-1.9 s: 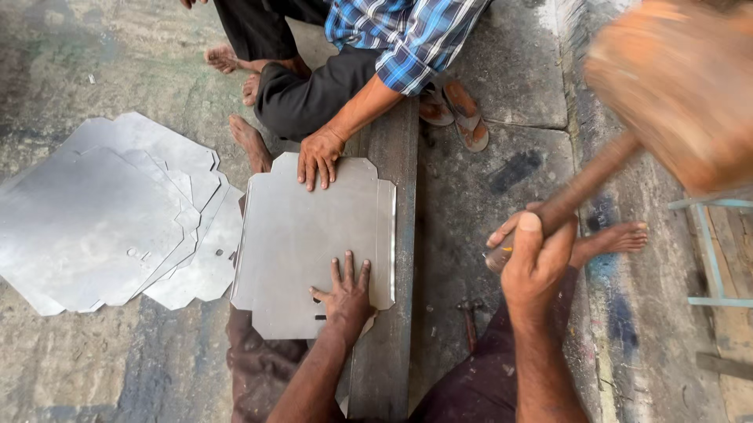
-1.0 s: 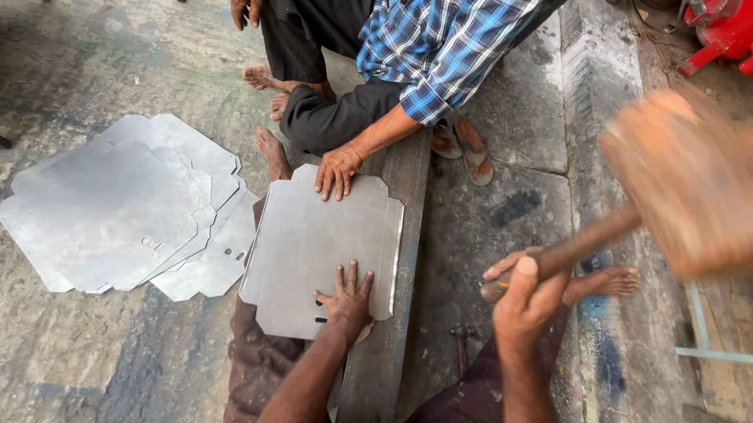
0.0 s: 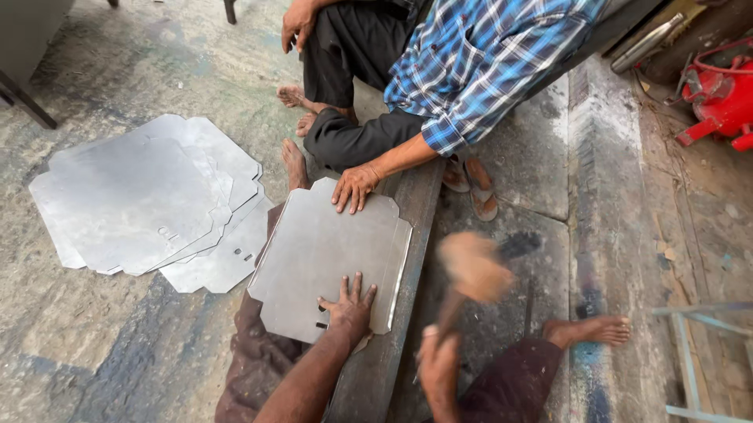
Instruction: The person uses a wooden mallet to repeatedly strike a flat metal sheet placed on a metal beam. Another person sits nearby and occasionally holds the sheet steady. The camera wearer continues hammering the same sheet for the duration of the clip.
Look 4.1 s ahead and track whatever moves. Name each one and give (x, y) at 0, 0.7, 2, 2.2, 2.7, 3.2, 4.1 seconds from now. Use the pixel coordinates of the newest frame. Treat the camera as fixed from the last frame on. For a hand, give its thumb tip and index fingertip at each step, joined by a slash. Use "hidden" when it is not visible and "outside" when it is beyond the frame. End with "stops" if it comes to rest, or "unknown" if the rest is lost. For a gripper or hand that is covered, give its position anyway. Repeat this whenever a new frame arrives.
wooden mallet: (468, 280) (626, 256) (564, 302) (552, 386) (419, 341) (502, 257) (480, 210)
right hand: (440, 317)/(441, 324) (522, 341)/(508, 350) (495, 387)/(487, 385) (490, 388)/(492, 389) (419, 393)/(423, 397) (465, 331)/(456, 342) (455, 262)/(452, 276)

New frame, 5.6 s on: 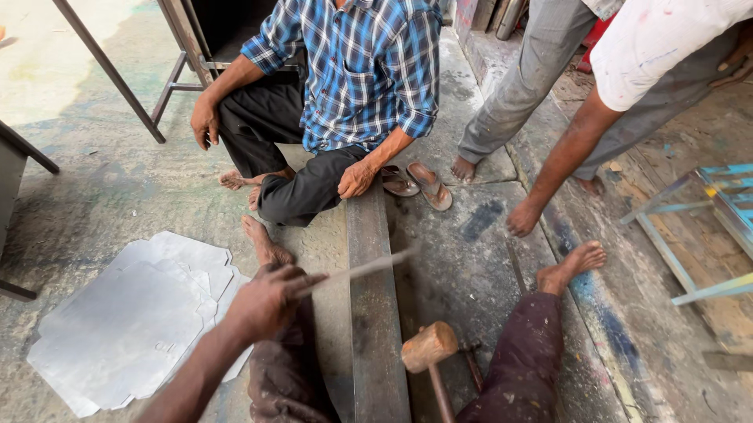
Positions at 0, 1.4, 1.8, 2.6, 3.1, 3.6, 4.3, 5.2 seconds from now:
wooden mallet: (431, 355) (463, 335) (450, 326) (428, 291) (470, 298) (452, 334) (571, 362) (619, 270)
notched metal sheet: (335, 278) (326, 311) (327, 311) (328, 312) (328, 313) (326, 315) (324, 315) (320, 318)
left hand: (292, 294)/(327, 278) (399, 365)/(397, 305) (399, 367)/(396, 306) (403, 367)/(399, 308) (398, 365)/(398, 306) (397, 367)/(393, 303) stops
right hand: (621, 221)/(626, 240) (466, 414)/(472, 417) (450, 380)/(451, 382) (426, 323)/(425, 332) (459, 356)/(464, 354) (446, 392)/(451, 393) (495, 406)/(499, 401) (556, 337)/(570, 329)

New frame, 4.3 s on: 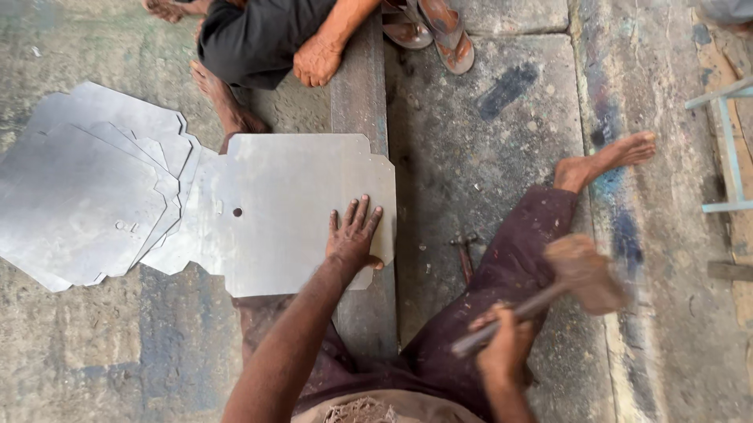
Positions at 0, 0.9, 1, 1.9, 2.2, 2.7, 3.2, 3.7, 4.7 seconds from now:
wooden mallet: (573, 282) (692, 207) (720, 260) (594, 168) (441, 226) (475, 198) (482, 180) (496, 232) (494, 209)
right hand: (482, 314)/(487, 309) (577, 272)/(596, 265) (596, 257)/(626, 257) (523, 236)/(534, 223) (432, 281)/(440, 268) (447, 258)/(453, 247) (442, 209)/(446, 212) (461, 270)/(471, 264) (457, 256)/(460, 251)

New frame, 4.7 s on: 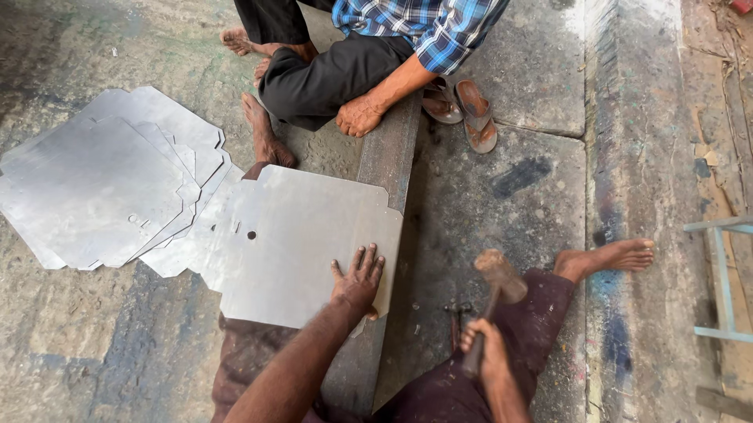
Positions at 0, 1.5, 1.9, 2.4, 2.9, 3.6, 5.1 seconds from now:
wooden mallet: (498, 284) (434, 327) (434, 326) (433, 326) (539, 279) (487, 295) (610, 314)
notched metal sheet: (306, 248) (319, 238) (313, 227) (320, 234) (309, 242) stops
left hand: (371, 321)/(381, 255) (289, 307)/(350, 278) (301, 176)/(337, 149) (366, 282)/(370, 226) (365, 319)/(362, 252) (364, 319)/(365, 251) (364, 327)/(368, 258)
right hand: (454, 322)/(458, 318) (413, 352)/(416, 351) (413, 351)/(422, 346) (415, 348)/(415, 348) (495, 349)/(502, 333) (429, 334)/(432, 334) (502, 346)/(487, 342)

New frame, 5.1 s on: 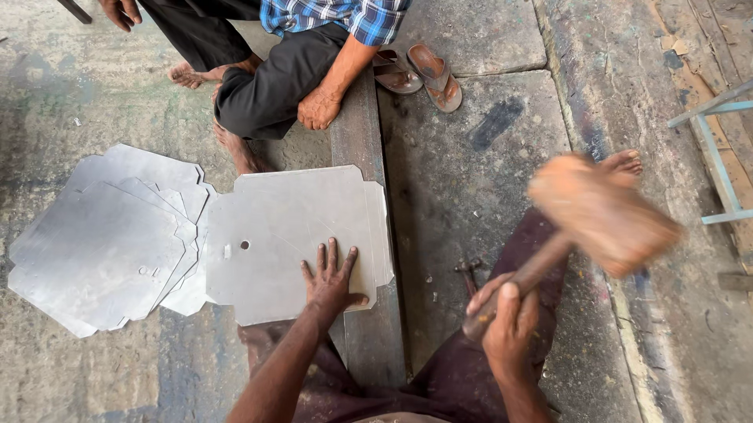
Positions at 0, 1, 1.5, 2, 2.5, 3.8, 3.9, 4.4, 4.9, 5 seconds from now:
wooden mallet: (588, 226) (426, 229) (423, 253) (598, 218) (481, 177) (388, 245) (402, 233) (599, 193) (668, 229) (476, 278)
notched metal sheet: (299, 244) (296, 247) (298, 247) (297, 248) (293, 248) (278, 251) stops
left hand: (372, 306)/(358, 242) (369, 308)/(356, 243) (369, 308)/(357, 243) (370, 312)/(360, 246) (368, 309)/(356, 243) (359, 309)/(338, 242) stops
right hand: (495, 286)/(482, 287) (426, 279)/(425, 285) (422, 318)/(422, 326) (504, 278)/(488, 280) (436, 237)/(431, 242) (410, 297)/(422, 300) (415, 304)/(419, 303) (504, 306)/(501, 291) (513, 320)/(503, 313) (445, 325)/(446, 330)

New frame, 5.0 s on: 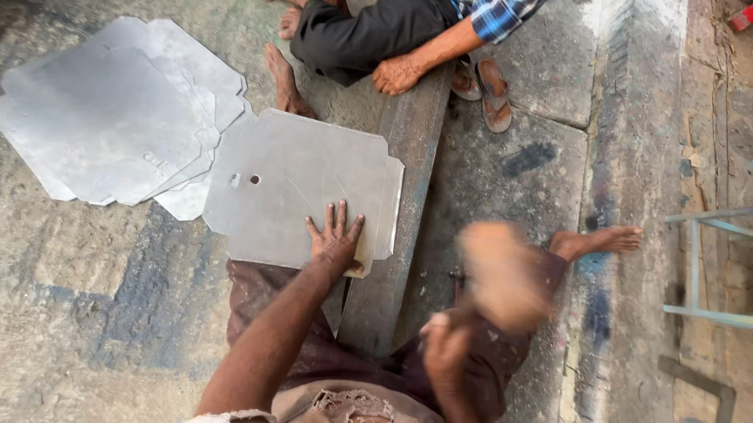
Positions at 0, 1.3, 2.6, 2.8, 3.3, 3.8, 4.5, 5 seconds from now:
wooden mallet: (497, 286) (633, 291) (654, 232) (565, 136) (519, 113) (548, 119) (442, 175) (533, 250)
right hand: (454, 317)/(449, 323) (490, 287)/(476, 283) (510, 235)/(494, 235) (494, 224)/(482, 232) (473, 211)/(468, 225) (478, 212)/(471, 218) (436, 255)/(431, 270) (459, 298)/(453, 288)

